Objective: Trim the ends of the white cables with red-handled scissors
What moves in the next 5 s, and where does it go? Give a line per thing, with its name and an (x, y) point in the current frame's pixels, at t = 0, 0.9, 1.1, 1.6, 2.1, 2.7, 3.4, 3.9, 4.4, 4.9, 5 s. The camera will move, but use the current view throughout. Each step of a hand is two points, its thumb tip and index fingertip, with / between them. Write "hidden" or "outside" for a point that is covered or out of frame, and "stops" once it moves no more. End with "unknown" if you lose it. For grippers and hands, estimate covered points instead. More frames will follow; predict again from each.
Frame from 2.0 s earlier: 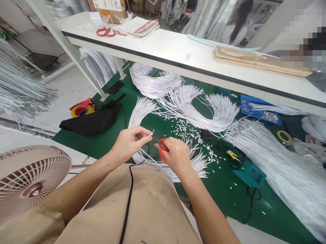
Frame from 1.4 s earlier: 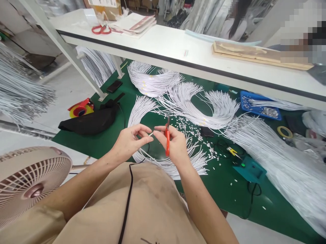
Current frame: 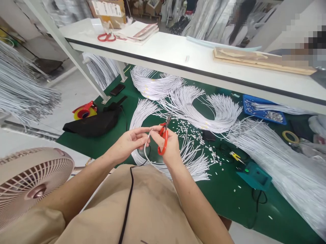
red-handled scissors: (164, 135) (157, 142) (156, 143) (157, 144) (167, 139) (171, 138) (194, 182) (198, 199) (192, 194) stops
single white cable: (145, 149) (139, 151) (138, 151) (138, 152) (140, 159) (137, 151) (158, 151) hidden hidden hidden hidden
small bunch of white cables: hidden hidden hidden hidden hidden hidden hidden (181, 156) (181, 159) (167, 145) (167, 141)
left hand: (149, 137)/(153, 130) (148, 138)/(151, 135) (146, 136)/(150, 137) (148, 138)/(151, 140) (150, 140)/(152, 147) (148, 137)/(146, 136) (160, 127)/(158, 123) (180, 168)/(174, 158) (178, 167)/(176, 165) (172, 134)/(171, 138) (169, 130)/(171, 133)
right hand: (153, 131)/(151, 128) (155, 141)/(159, 145) (155, 141)/(160, 146) (154, 142)/(159, 148) (153, 137)/(150, 135) (162, 130)/(159, 138) (191, 173)/(188, 176) (197, 198)/(195, 201) (194, 196)/(192, 197) stops

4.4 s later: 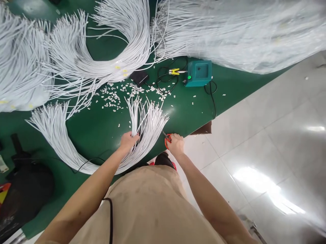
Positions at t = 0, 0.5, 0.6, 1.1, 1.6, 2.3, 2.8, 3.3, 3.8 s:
red-handled scissors: (168, 139) (167, 139) (167, 138) (167, 140) (163, 133) (159, 131) (161, 134) (160, 143) (145, 153)
small bunch of white cables: (134, 127) (96, 141) (89, 140) (116, 132) (134, 128) (111, 130) (117, 125) stops
thick bunch of white cables: hidden hidden hidden hidden hidden hidden (146, 132) (143, 137) (138, 134)
left hand: (138, 136)/(136, 136) (87, 126)/(93, 130) (76, 128)/(81, 128) (129, 132)/(130, 131) (141, 133)/(137, 132) (117, 123)/(115, 124) (140, 145)/(139, 139) (140, 148)/(140, 146) (144, 153)/(142, 149)
right hand: (169, 139)/(170, 140) (169, 139)/(170, 140) (169, 139)/(170, 140) (169, 138)/(170, 140) (162, 133)/(163, 134) (156, 128)/(158, 133) (156, 130)/(158, 135) (157, 140)/(158, 144) (140, 147)/(140, 145)

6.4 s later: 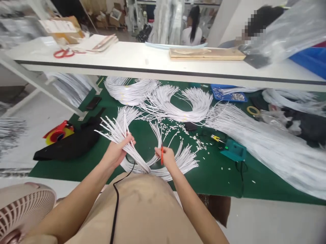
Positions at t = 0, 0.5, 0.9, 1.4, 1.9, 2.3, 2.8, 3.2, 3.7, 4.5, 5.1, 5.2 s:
red-handled scissors: (162, 154) (147, 141) (153, 136) (144, 139) (148, 150) (147, 151) (147, 153) (149, 151) (149, 143) (149, 141) (139, 136) (143, 136)
thick bunch of white cables: (128, 147) (122, 146) (121, 145) (120, 145) (118, 147) (119, 148) (119, 147) (120, 148) (121, 148) (122, 148) (127, 145) (127, 147)
left hand: (131, 136)/(130, 136) (129, 137)/(125, 141) (130, 138)/(127, 140) (133, 143)/(127, 144) (132, 144)/(124, 145) (132, 147)/(125, 148) (132, 146)/(125, 147) (134, 147)/(126, 147) (133, 146)/(127, 149) (134, 144)/(127, 145) (135, 143)/(139, 143) (129, 139)/(134, 140)
right hand: (156, 150)/(156, 155) (136, 137)/(137, 141) (141, 133)/(142, 135) (132, 137)/(132, 141) (143, 149)/(148, 153) (142, 151)/(150, 156) (143, 152)/(151, 159) (142, 150)/(148, 154) (137, 142)/(136, 140) (139, 135)/(138, 139) (132, 130)/(133, 133) (134, 129)/(135, 134)

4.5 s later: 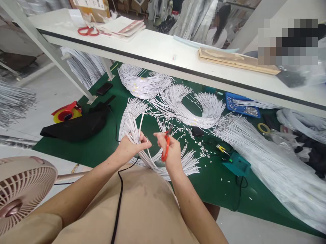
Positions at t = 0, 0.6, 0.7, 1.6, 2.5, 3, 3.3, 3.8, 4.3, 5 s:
red-handled scissors: (167, 143) (158, 137) (162, 137) (162, 141) (155, 147) (157, 148) (165, 142) (162, 147) (176, 136) (161, 144)
thick bunch of white cables: (138, 144) (145, 144) (144, 145) (138, 144) (133, 144) (134, 144) (135, 144) (133, 143) (134, 142) (138, 145)
left hand: (151, 144)/(143, 143) (153, 143)/(156, 144) (147, 137)/(151, 139) (151, 143)/(148, 138) (148, 142)/(146, 138) (148, 141)/(144, 136) (149, 144)/(145, 140) (148, 142)/(141, 137) (147, 146)/(145, 139) (146, 141)/(149, 129)
right hand: (157, 135)/(154, 138) (153, 130)/(152, 132) (155, 129)/(154, 133) (147, 136)/(146, 139) (153, 146)/(158, 152) (154, 147)/(159, 152) (153, 141)/(148, 139) (152, 141)/(152, 146) (172, 129)/(172, 124) (149, 140)/(152, 146)

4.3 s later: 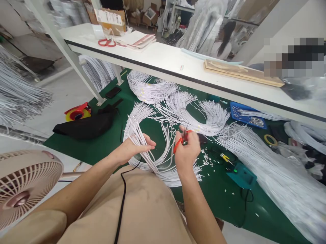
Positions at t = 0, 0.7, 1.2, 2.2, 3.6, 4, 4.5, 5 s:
red-handled scissors: (181, 140) (166, 147) (172, 150) (165, 148) (176, 147) (180, 148) (166, 142) (161, 149)
left hand: (153, 147)/(151, 141) (152, 143)/(155, 132) (154, 137)/(155, 131) (157, 145)/(156, 140) (159, 148)/(157, 153) (158, 146)/(154, 138) (156, 148)/(157, 139) (154, 145)/(155, 137)
right hand: (177, 133)/(177, 129) (155, 142)/(157, 148) (161, 141)/(160, 143) (161, 147)/(163, 151) (163, 146)/(161, 146) (171, 138)/(166, 148) (165, 140)/(162, 137) (158, 142)/(155, 145)

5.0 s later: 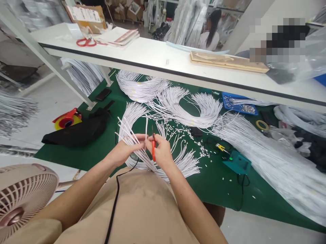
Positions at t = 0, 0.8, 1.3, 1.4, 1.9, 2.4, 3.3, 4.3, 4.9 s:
red-handled scissors: (153, 146) (163, 136) (157, 143) (156, 143) (154, 145) (165, 140) (154, 147) (152, 145) (155, 137)
left hand: (145, 143)/(147, 136) (149, 142)/(149, 136) (148, 140)/(148, 136) (148, 140)/(148, 136) (146, 139)/(147, 139) (147, 140)/(149, 144) (144, 135)/(143, 136) (141, 135)/(143, 129) (145, 141)/(145, 134)
right hand: (149, 141)/(147, 144) (150, 132)/(148, 134) (152, 142)/(156, 143) (150, 142)/(155, 145) (152, 143)/(157, 149) (153, 137)/(151, 135) (148, 140)/(147, 145) (146, 141)/(146, 145) (145, 134)/(144, 135)

